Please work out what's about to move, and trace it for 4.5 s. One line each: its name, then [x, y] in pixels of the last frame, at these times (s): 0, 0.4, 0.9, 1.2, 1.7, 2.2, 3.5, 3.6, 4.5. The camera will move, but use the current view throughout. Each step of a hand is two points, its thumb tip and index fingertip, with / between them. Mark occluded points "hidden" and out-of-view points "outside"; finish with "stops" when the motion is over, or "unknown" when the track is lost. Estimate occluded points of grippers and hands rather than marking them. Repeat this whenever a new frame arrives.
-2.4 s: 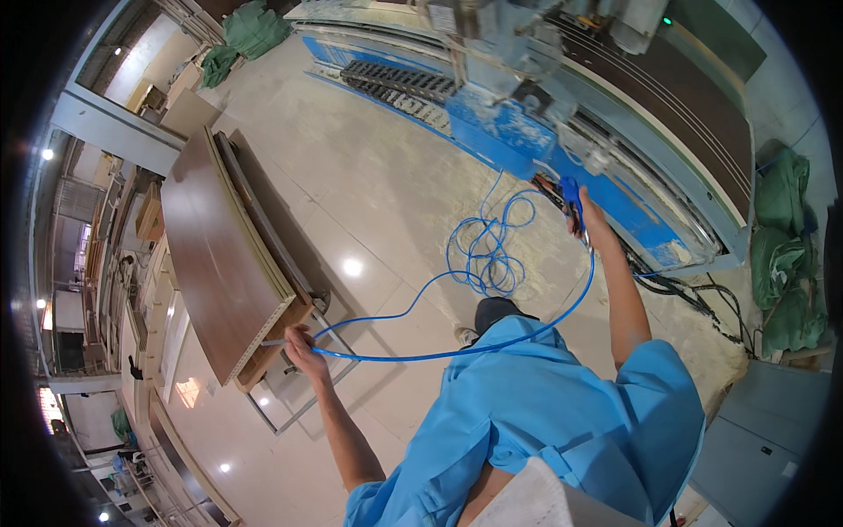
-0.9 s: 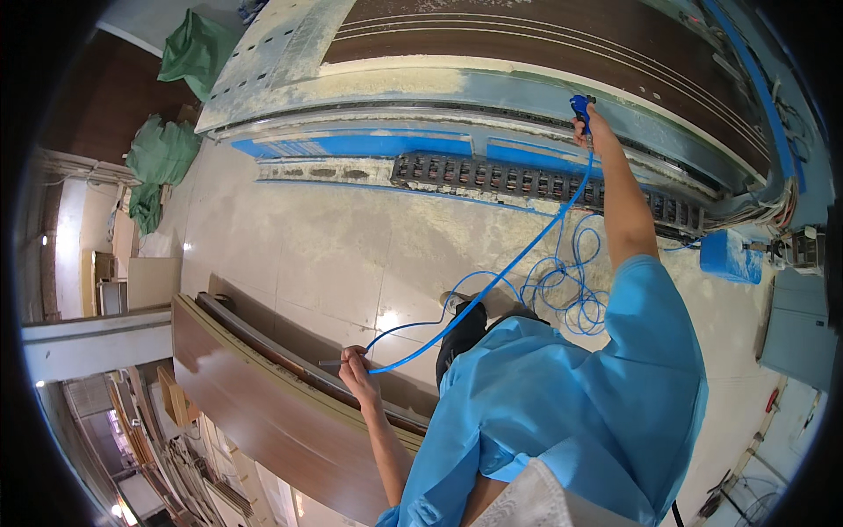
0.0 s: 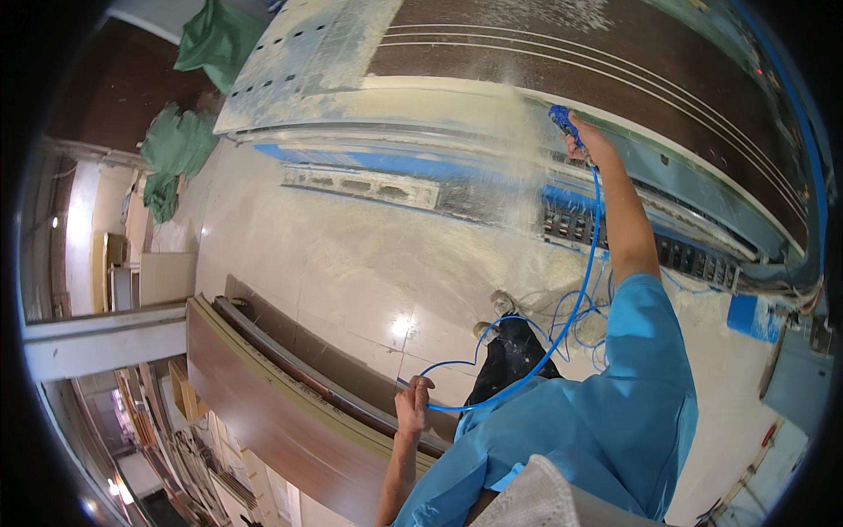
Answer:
blue air blow gun: [564, 121] [469, 104] [456, 109] [626, 176] [560, 157] [630, 125] [667, 156] [694, 217] [727, 397]
blue air hose: [566, 327] [516, 288] [505, 303] [550, 360] [551, 364] [487, 259] [483, 266] [500, 286] [633, 436]
short thin metal strip: [403, 382] [395, 403] [392, 404] [392, 400] [390, 403] [388, 407] [377, 421] [378, 432] hidden
left hand: [420, 379]/[430, 387] [410, 396]/[423, 400] [409, 398]/[423, 403] [407, 398]/[419, 405] [409, 423]/[421, 427] [406, 402]/[420, 409] [401, 416]/[417, 419] [401, 427]/[416, 430] [496, 468]/[496, 468]
right hand: [569, 111]/[562, 130] [475, 91]/[467, 114] [464, 100]/[459, 122] [631, 165]/[612, 184] [566, 147]/[552, 170] [641, 125]/[613, 124] [678, 157]/[652, 161] [700, 215]/[677, 211] [730, 397]/[713, 406]

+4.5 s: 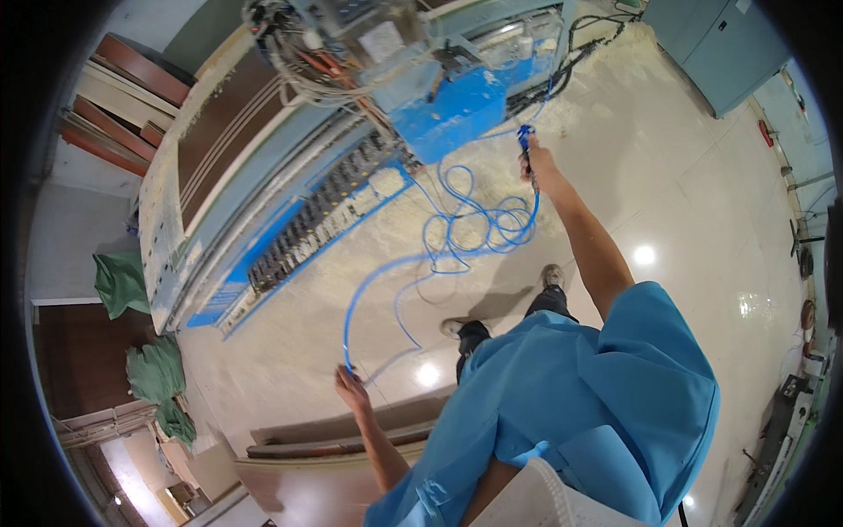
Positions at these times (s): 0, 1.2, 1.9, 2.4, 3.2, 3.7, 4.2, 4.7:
blue air blow gun: [524, 138] [651, 168] outside outside outside outside [460, 12] [429, 24]
blue air hose: [421, 257] [693, 231] [642, 67] [618, 48] [599, 36] [586, 43] [551, 61] [518, 59]
left hand: [339, 366]/[355, 371] [552, 179]/[553, 193] [550, 99]/[555, 112] [570, 90]/[578, 104] [571, 98]/[582, 110] [546, 120]/[557, 130] [554, 150]/[565, 156] [553, 142]/[560, 151]
right hand: [529, 134]/[521, 159] [653, 170]/[669, 182] outside/[590, 9] outside outside outside [462, 6]/[473, 16] [429, 17]/[440, 26]

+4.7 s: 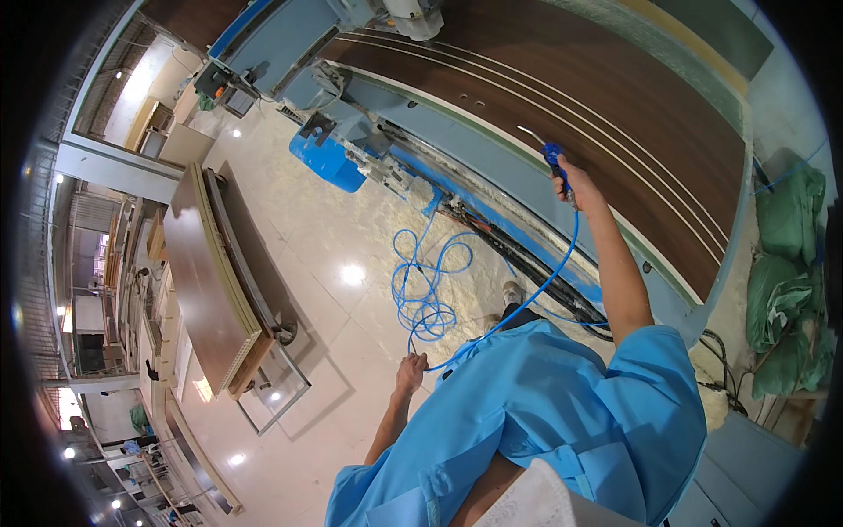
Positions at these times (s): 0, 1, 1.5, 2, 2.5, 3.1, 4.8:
blue air blow gun: [553, 157] [493, 110] [493, 113] [682, 300] [704, 329] [711, 324] [661, 208]
blue air hose: [529, 300] [513, 257] [505, 277] [583, 373] [632, 420] [667, 412] [565, 314]
short thin metal strip: hidden hidden [419, 332] hidden hidden hidden [464, 379]
left hand: [425, 359]/[423, 368] [437, 332]/[446, 353] [430, 337]/[437, 358] [446, 316]/[436, 336] [553, 360]/[543, 371] [566, 399]/[560, 409] [476, 380]/[487, 393]
right hand: [565, 152]/[557, 173] [494, 115]/[503, 123] [493, 125]/[494, 128] [686, 306]/[665, 302] [712, 333]/[698, 346] [719, 324]/[707, 341] [667, 208]/[653, 220]

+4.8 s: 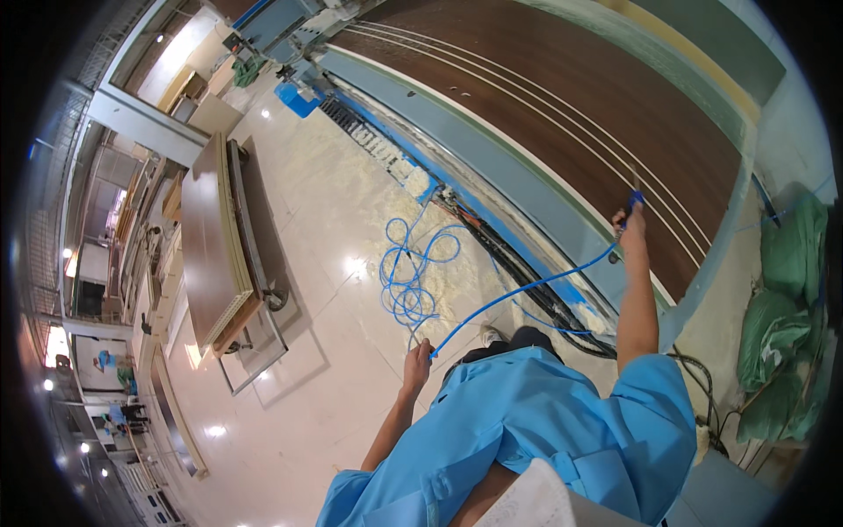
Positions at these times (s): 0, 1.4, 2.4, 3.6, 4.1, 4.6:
blue air blow gun: [635, 200] [482, 40] [470, 21] [446, 245] [537, 341] [578, 409]
blue air hose: [520, 289] [428, 107] [405, 93] [421, 303] [481, 395] [499, 450]
short thin metal strip: [414, 337] [353, 178] [352, 181] hidden [528, 337] [567, 402]
left hand: [425, 340]/[435, 357] [369, 173]/[383, 180] [366, 172]/[380, 178] [447, 246]/[462, 261] [538, 355]/[548, 349] [564, 427]/[584, 403]
right hand: [642, 201]/[626, 212] [484, 38]/[477, 48] [469, 20]/[459, 29] [428, 281]/[449, 263] [532, 347]/[543, 340] [642, 391]/[638, 387]

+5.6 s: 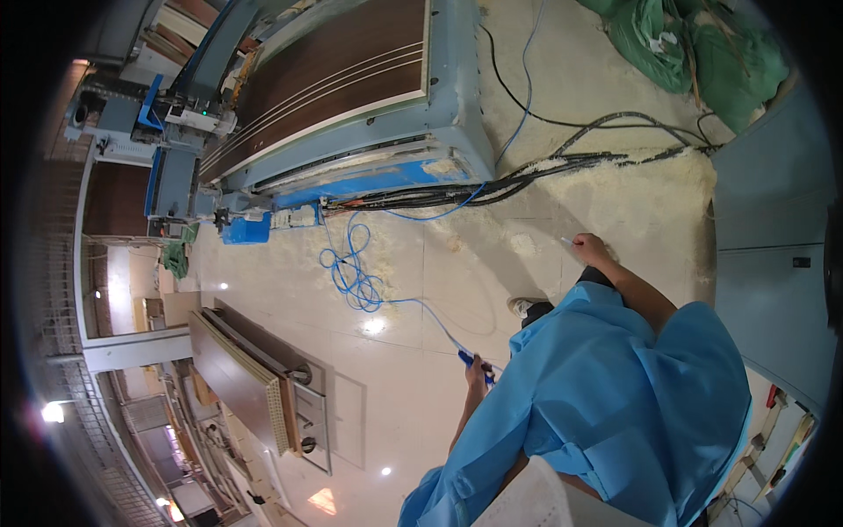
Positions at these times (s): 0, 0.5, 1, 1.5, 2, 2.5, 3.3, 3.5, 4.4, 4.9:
blue air blow gun: [469, 360] [566, 301] [635, 279] [643, 277] [642, 278] [644, 273] [616, 274] [605, 270] [540, 223] [439, 110]
blue air hose: [428, 310] [513, 272] [587, 238] [591, 236] [581, 238] [582, 242] [555, 267] [546, 265] [508, 244] [496, 164]
short thin metal strip: [568, 241] [631, 286] [670, 318] [665, 316] [680, 278] [685, 271] [694, 225] [687, 224] [671, 201] [622, 178]
left hand: [476, 350]/[482, 357] [579, 299]/[569, 301] [643, 280]/[632, 277] [649, 277]/[639, 276] [652, 278]/[637, 278] [653, 274]/[638, 274] [627, 273]/[612, 279] [616, 270]/[602, 278] [552, 217]/[551, 236] [451, 102]/[462, 126]
right hand: [573, 245]/[576, 246] [662, 282]/[664, 284] [668, 318]/[666, 323] [666, 319]/[666, 321] [681, 283]/[680, 287] [687, 275]/[683, 277] [696, 227]/[694, 231] [687, 224]/[686, 228] [674, 203]/[673, 206] [625, 182]/[623, 186]

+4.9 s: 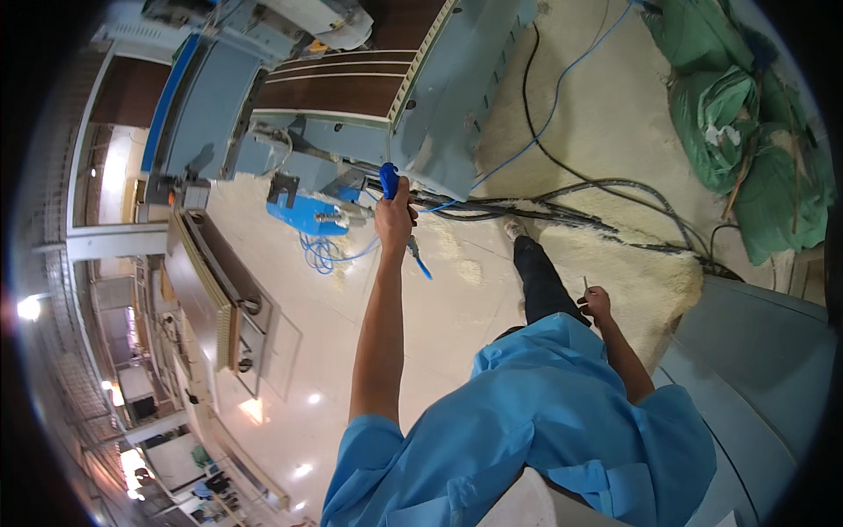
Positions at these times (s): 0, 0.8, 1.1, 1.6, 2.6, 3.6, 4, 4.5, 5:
blue air blow gun: [389, 180] [392, 93] [383, 91] [387, 89] [398, 123] [420, 137] [421, 145] [423, 150] [428, 152]
blue air hose: [424, 269] [412, 161] [407, 166] [409, 176] [354, 135] [342, 158] [340, 159] [344, 159] [345, 165]
short thin metal strip: [586, 283] [542, 259] [541, 274] [538, 286] [445, 61] [438, 63] [433, 62] stops
left hand: [404, 177]/[411, 204] [402, 96]/[400, 114] [390, 93]/[388, 111] [392, 91]/[389, 111] [410, 120]/[399, 140] [427, 137]/[418, 153] [431, 143]/[421, 159] [432, 146]/[423, 163] [436, 149]/[428, 164]
right hand: [586, 290]/[584, 291] [543, 261]/[539, 268] [541, 275]/[536, 280] [540, 288]/[536, 293] [455, 64]/[456, 71] [446, 65]/[449, 70] [441, 61]/[447, 67] [437, 57]/[450, 66] [433, 59]/[446, 64]

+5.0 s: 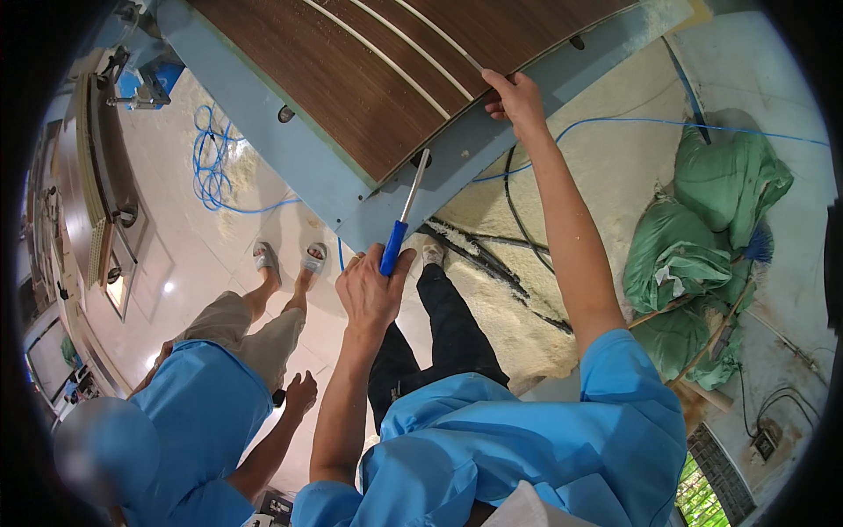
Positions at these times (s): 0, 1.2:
blue air blow gun: [394, 246] [401, 288]
blue air hose: [257, 211] [313, 239]
short thin metal strip: [474, 65] [500, 76]
left hand: [411, 253]/[387, 265] [412, 299]/[390, 304]
right hand: [485, 71]/[493, 83] [513, 85]/[515, 101]

